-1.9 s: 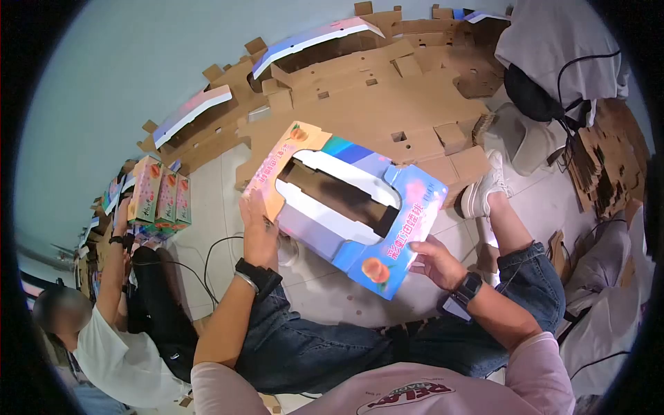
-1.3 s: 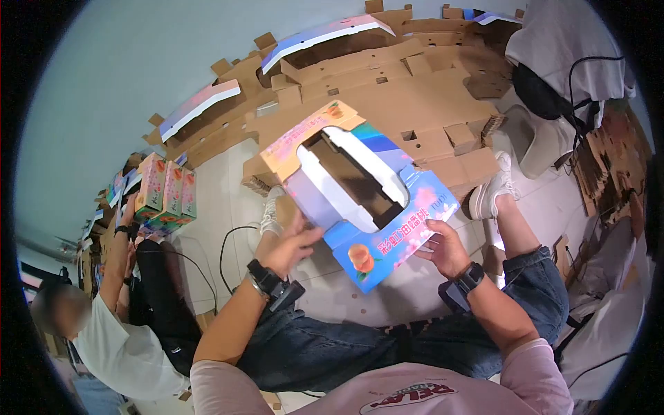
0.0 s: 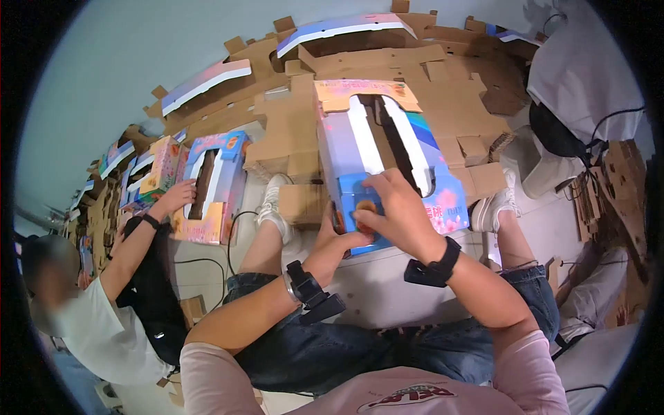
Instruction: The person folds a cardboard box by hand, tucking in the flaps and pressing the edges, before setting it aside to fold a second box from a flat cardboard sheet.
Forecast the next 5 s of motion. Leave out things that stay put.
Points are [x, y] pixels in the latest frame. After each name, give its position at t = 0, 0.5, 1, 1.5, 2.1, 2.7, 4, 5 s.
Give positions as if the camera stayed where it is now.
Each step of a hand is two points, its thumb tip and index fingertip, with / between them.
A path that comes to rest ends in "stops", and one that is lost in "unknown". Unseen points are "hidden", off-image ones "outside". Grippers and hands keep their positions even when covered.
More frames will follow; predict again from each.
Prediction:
colorful peach-print cardboard box: [386, 161] [387, 165] [382, 164] [376, 164] [374, 180] [376, 179] [432, 216] [433, 266]
left hand: [369, 238]/[353, 201] [376, 249]/[359, 216] [372, 254]/[352, 208] [352, 231]/[353, 207] [349, 213]/[364, 223] [352, 227]/[353, 224] [370, 262]/[362, 198] [379, 294]/[397, 227]
right hand: [363, 212]/[372, 186] [346, 210]/[356, 184] [343, 212]/[352, 195] [352, 212]/[360, 201] [357, 252]/[361, 238] [356, 256]/[361, 246] [506, 205]/[523, 143] [520, 265]/[498, 220]

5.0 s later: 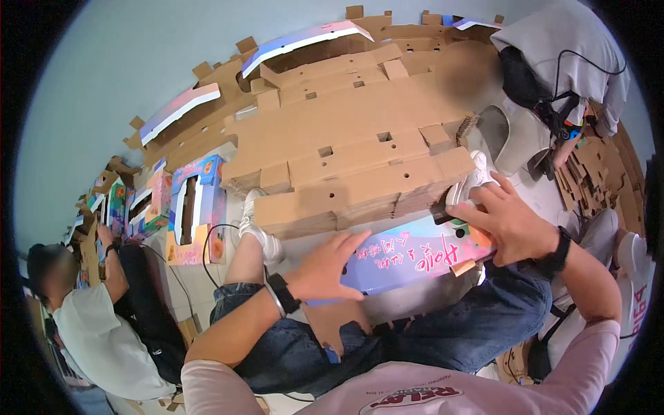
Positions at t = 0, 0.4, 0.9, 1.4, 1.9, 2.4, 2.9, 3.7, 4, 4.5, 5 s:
colorful peach-print cardboard box: [399, 259] [419, 202] [363, 190] [342, 179] [331, 184] [331, 184] [339, 179] [342, 180] [343, 178] [348, 168] [353, 163]
left hand: [355, 291]/[362, 228] [263, 205]/[254, 176] [256, 202]/[246, 183] [359, 221]/[355, 194] [394, 231]/[377, 211] [390, 228]/[373, 213] [395, 227]/[382, 219] [295, 209]/[291, 198] [300, 222]/[307, 223] [326, 218]/[324, 203] [347, 233]/[338, 205]
right hand: [489, 248]/[456, 209] [552, 237]/[565, 135] [434, 219]/[420, 212] [392, 248]/[393, 220] [371, 269]/[377, 231] [373, 274]/[378, 235] [377, 270]/[381, 230] [398, 233]/[390, 225] [406, 224]/[399, 221] [378, 205]/[383, 179] [323, 204]/[343, 186]

